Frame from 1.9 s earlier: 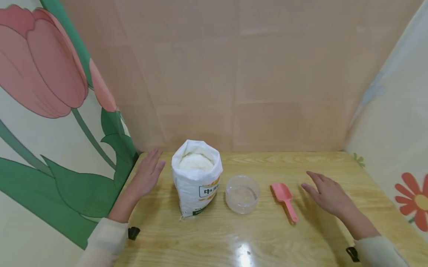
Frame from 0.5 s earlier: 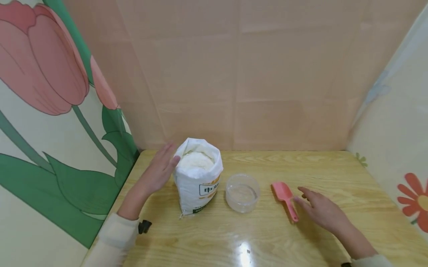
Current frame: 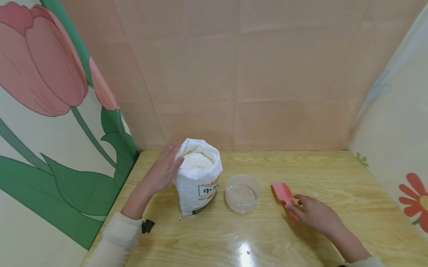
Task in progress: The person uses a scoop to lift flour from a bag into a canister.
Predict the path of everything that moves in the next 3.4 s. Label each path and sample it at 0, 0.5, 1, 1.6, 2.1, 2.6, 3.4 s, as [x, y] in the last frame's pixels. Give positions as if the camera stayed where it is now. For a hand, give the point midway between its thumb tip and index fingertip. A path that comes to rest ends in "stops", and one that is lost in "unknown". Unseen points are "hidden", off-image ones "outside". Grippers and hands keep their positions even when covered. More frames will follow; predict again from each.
pink plastic scoop: [286, 197] [285, 196] [284, 195] [281, 194] [282, 189] [282, 185] [277, 176]
right hand: [299, 202] [296, 207] [296, 209] [299, 206] [300, 199] [301, 192] [300, 184]

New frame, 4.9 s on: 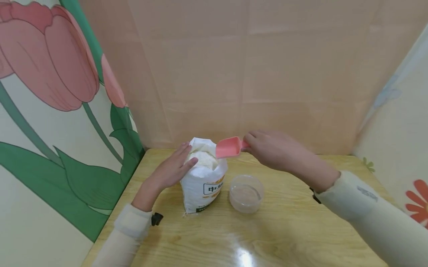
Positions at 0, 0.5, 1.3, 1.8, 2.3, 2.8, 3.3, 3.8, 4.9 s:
pink plastic scoop: [231, 147] [221, 149] [210, 158] [202, 164] [203, 157] [207, 151] [214, 148] [231, 144] [258, 168]
right hand: [255, 152] [240, 149] [229, 155] [217, 161] [220, 156] [224, 152] [232, 152] [251, 152] [279, 177]

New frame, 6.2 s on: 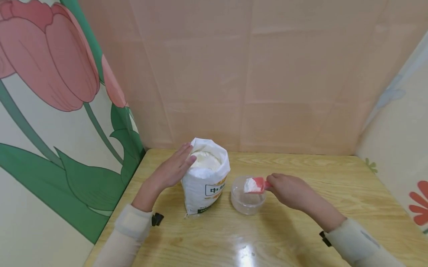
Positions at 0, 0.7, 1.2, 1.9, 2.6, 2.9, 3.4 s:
pink plastic scoop: [257, 185] [254, 185] [254, 185] [255, 178] [255, 157] [248, 152] [227, 150]
right hand: [277, 190] [275, 184] [274, 185] [275, 184] [277, 166] [269, 159] [249, 154]

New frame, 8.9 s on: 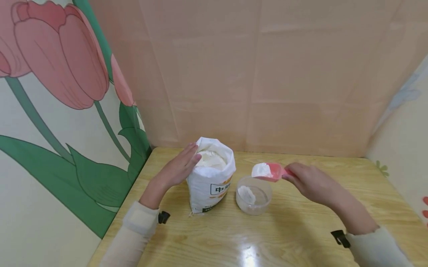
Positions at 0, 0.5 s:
pink plastic scoop: [271, 172] [269, 183]
right hand: [291, 179] [289, 189]

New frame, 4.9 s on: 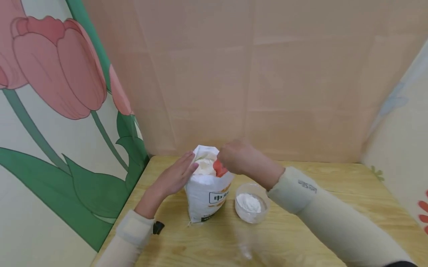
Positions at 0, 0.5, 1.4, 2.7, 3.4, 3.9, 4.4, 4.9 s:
pink plastic scoop: [220, 168] [215, 169] [216, 161] [240, 155] [264, 167] [267, 182] [270, 191] [269, 188]
right hand: [237, 164] [231, 167] [235, 164] [259, 161] [283, 174] [287, 187] [289, 194] [285, 187]

